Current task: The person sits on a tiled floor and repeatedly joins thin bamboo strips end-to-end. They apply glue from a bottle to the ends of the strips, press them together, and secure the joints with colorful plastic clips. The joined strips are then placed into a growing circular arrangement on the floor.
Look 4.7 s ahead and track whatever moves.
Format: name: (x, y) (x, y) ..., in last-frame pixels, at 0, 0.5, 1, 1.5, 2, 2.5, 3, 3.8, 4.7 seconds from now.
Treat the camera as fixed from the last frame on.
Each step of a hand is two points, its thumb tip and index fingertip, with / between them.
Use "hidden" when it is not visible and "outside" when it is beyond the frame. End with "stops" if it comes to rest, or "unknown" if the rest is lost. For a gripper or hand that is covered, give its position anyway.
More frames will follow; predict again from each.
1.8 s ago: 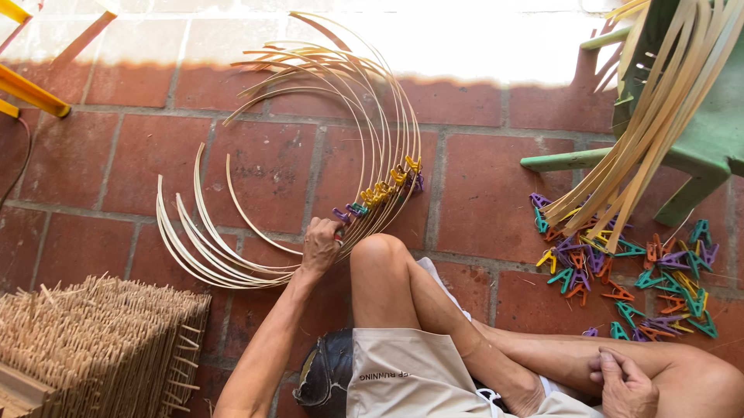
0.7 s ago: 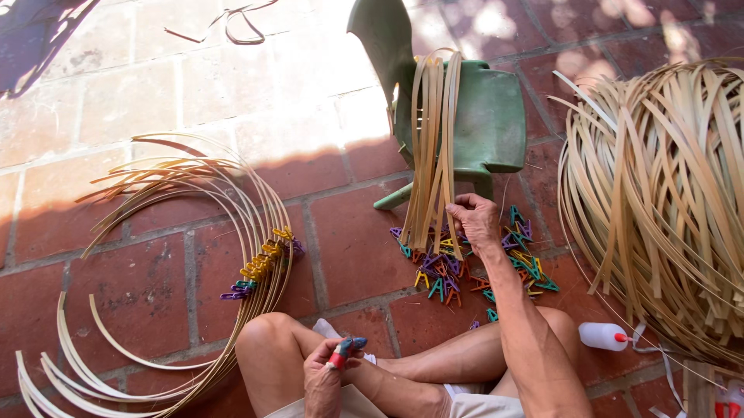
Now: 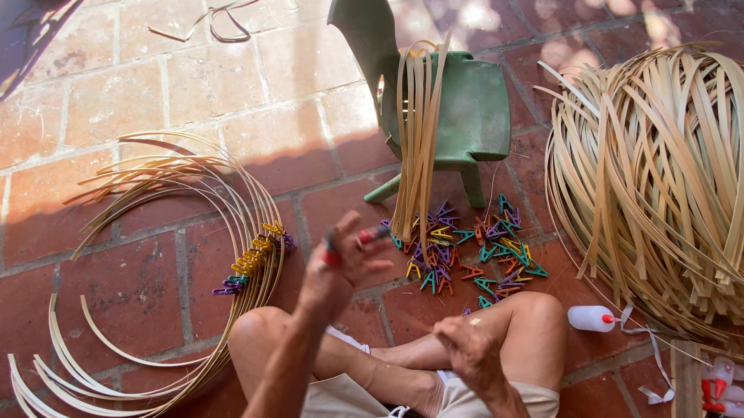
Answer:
white glue bottle with red cap: (591, 318) (591, 318) (591, 318) (591, 318) (591, 318) (591, 318) (591, 318) (600, 320) (522, 374)
thin bamboo strip: (430, 151) (166, 331) (339, 367) (319, 308) (303, 330) (285, 344) outside outside (385, 332)
thin bamboo strip: hidden hidden (440, 121) (456, 144) (407, 160) (365, 170) (327, 245) (359, 225) (394, 223)
left hand: (336, 232)/(353, 218) outside/(27, 128) (202, 382)/(197, 341) (358, 400)/(346, 364) (376, 397)/(361, 365) (363, 399)/(348, 376) outside/(388, 386) outside/(409, 378) outside/(427, 380)
right hand: (440, 335)/(443, 330) (398, 366)/(395, 358) (405, 197)/(420, 207) (433, 242)/(432, 220) (390, 315)/(386, 275) (356, 399)/(335, 307) (387, 417)/(352, 335) (591, 317)/(625, 311) (533, 406)/(521, 338)

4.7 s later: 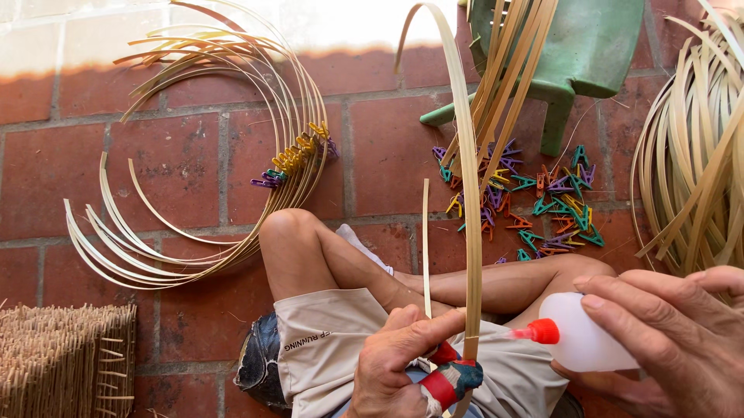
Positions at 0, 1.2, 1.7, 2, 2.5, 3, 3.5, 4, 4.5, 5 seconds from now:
white glue bottle with red cap: (581, 332) (643, 290) (628, 298) (636, 299) stops
thin bamboo strip: (427, 255) (434, 249) (437, 274) (443, 272) (451, 384) (437, 262) (439, 266) (439, 254) (431, 255) (418, 297)
thin bamboo strip: (466, 139) (482, 142) (383, 146) (390, 144) (428, 139) (465, 143) (399, 134) (447, 142) (508, 137) (455, 127)
orange plastic clip: hidden hidden hidden hidden (512, 244) (499, 358) (443, 349) (493, 344) (515, 382) (470, 340)
teal plastic clip: hidden hidden hidden hidden hidden hidden hidden hidden (471, 336) (389, 345)
left hand: (467, 378)/(463, 312) (459, 372)/(462, 316) (381, 355)/(388, 319) (378, 358)/(394, 321) (449, 369)/(443, 321) (458, 387)/(456, 337) (390, 366)/(411, 340) (437, 363)/(442, 326) (458, 406)/(459, 374) (406, 389)/(415, 369)
right hand: (571, 365)/(590, 295) (623, 319)/(668, 272) (608, 300)/(650, 299) (563, 265)/(565, 251) (527, 252)/(524, 230) (517, 372)/(509, 332) (572, 207)/(572, 197) (518, 194)/(519, 188) (467, 364)/(423, 284) (427, 399)/(351, 263)

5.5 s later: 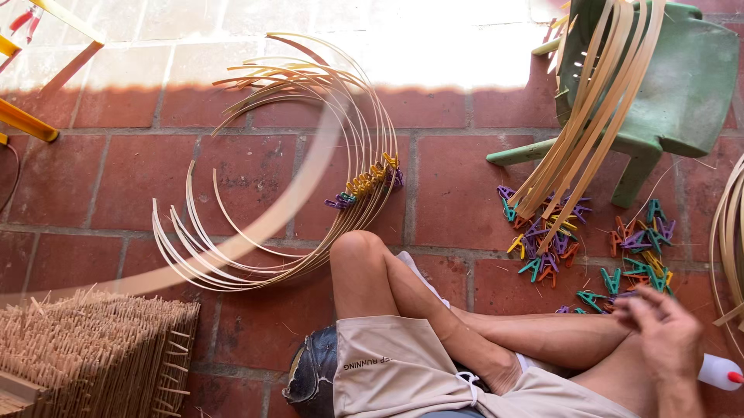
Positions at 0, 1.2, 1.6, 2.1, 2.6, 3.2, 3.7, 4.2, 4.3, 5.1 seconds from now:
thin bamboo strip: hidden (610, 116) (618, 88) (417, 122) (512, 234) (474, 255) (456, 256) (468, 261) (471, 262) (500, 271)
thin bamboo strip: hidden hidden hidden hidden (588, 123) (721, 165) (586, 151) (567, 162) (566, 163) (559, 166)
left hand: (106, 213)/(111, 186) (289, 228)/(289, 225) (405, 249)/(421, 251) outside (413, 232)/(414, 176) (504, 361)/(510, 330) (477, 361)/(475, 330) (494, 367)/(495, 339) (497, 370)/(498, 345) (525, 400)/(524, 356)
right hand: (636, 301)/(637, 287) (576, 202)/(575, 199) (543, 174)/(540, 179) (476, 325)/(476, 316) (537, 227)/(541, 225) (595, 310)/(591, 280) (517, 310)/(510, 294) (534, 330)/(523, 280) (533, 332)/(526, 282) (552, 377)/(540, 335)

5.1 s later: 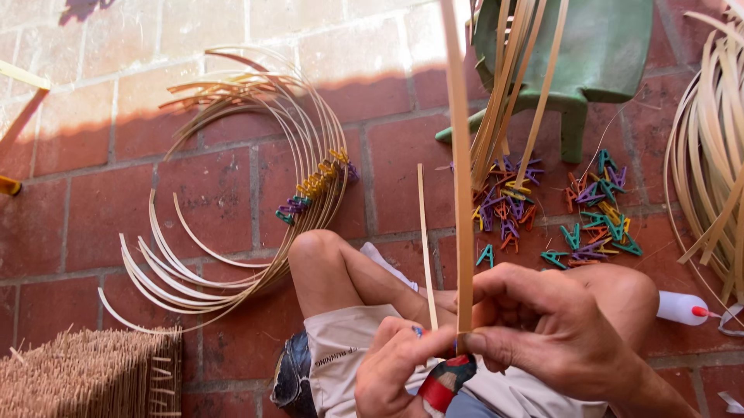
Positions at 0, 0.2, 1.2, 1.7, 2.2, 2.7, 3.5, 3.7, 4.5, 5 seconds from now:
white glue bottle with red cap: (681, 308) (681, 308) (687, 294) (647, 314) (607, 329) (617, 338) (696, 305) (680, 318) (678, 309) (678, 309)
thin bamboo strip: (425, 250) (425, 251) (432, 236) (427, 245) (417, 241) (420, 240) (453, 248) (448, 250) (422, 247) (423, 251)
thin bamboo strip: (460, 139) (436, 158) (399, 150) (445, 147) (463, 143) (465, 143) (428, 142) (422, 140) (444, 147) (501, 149)
teal plastic clip: (485, 255) (485, 255) (485, 255) (485, 255) (485, 255) (485, 255) (485, 255) (485, 255) (497, 275) (510, 376)
left hand: (461, 369)/(451, 328) (465, 383)/(461, 329) (450, 368)/(441, 315) (471, 364)/(464, 313) (472, 360)/(472, 310) (476, 360)/(475, 308) (427, 364)/(435, 301) (437, 362)/(432, 307) (453, 377)/(450, 328) (472, 396)/(478, 358)
right hand: (476, 344)/(465, 306) (468, 355)/(448, 310) (665, 277)/(727, 279) (615, 348)/(654, 281) (606, 357)/(583, 300) (594, 364)/(573, 317) (678, 297)/(731, 295) (660, 314)/(702, 319) (515, 292)/(500, 275) (541, 402)/(500, 365)

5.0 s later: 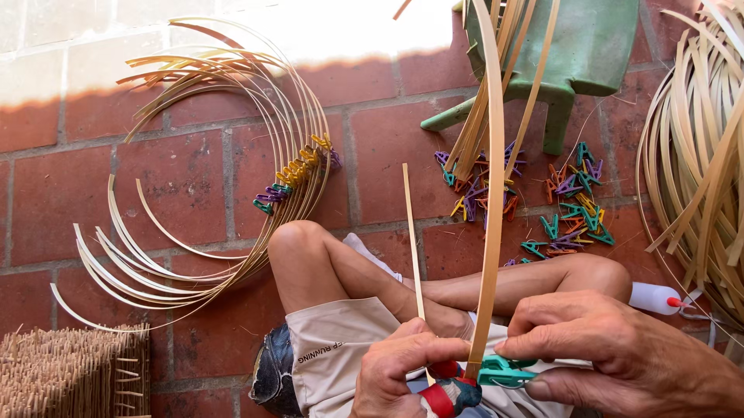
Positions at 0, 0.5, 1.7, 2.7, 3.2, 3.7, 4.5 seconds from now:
thin bamboo strip: (414, 244) (423, 235) (405, 241) (409, 240) (378, 297) hidden hidden
thin bamboo strip: (496, 139) (437, 127) (491, 139) (535, 123) (380, 108) (73, 245) hidden
teal plastic clip: (506, 372) (473, 355) (507, 363) (534, 414) (401, 337) hidden hidden
orange plastic clip: hidden hidden (507, 223) (372, 376) (278, 335) (263, 265) (256, 233)
left hand: (463, 389)/(471, 352) (428, 380)/(424, 333) (457, 381)/(459, 344) (449, 400)/(423, 346) (340, 367)/(311, 343) (63, 253)/(51, 261) (259, 237)/(263, 224)
right hand: (535, 396)/(494, 359) (523, 219)/(519, 210) (505, 231)/(502, 212) (430, 382)/(408, 329) (328, 259)/(290, 211) (570, 227)/(573, 215) (543, 226)/(545, 218)

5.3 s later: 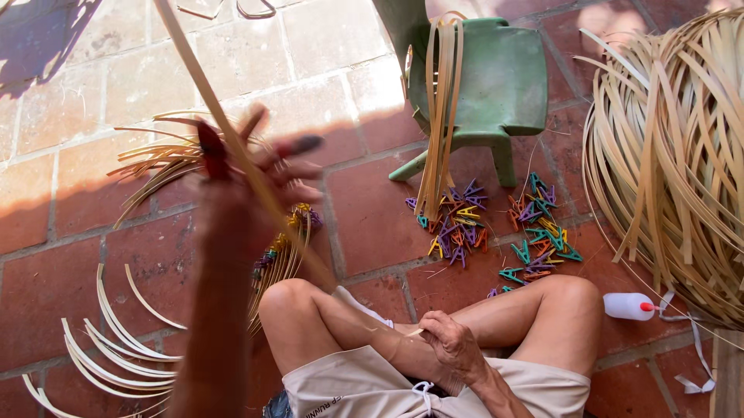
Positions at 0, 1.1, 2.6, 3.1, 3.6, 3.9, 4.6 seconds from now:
thin bamboo strip: (250, 168) (381, 276) (390, 267) (380, 279) (365, 296) (361, 298) (368, 308)
thin bamboo strip: hidden (454, 115) (541, 117) (501, 138) (482, 142) (459, 149) (466, 166)
left hand: (205, 143)/(267, 118) (359, 363)/(356, 315) (430, 348)/(425, 313) (430, 345)/(428, 311) (422, 364)/(415, 333) (416, 370)/(407, 340) (423, 388)/(413, 362)
right hand: (423, 332)/(422, 325) (440, 195)/(446, 190) (514, 175)/(519, 162) (468, 264)/(472, 230) (451, 288)/(457, 253) (437, 338)/(433, 269) (454, 346)/(449, 273)

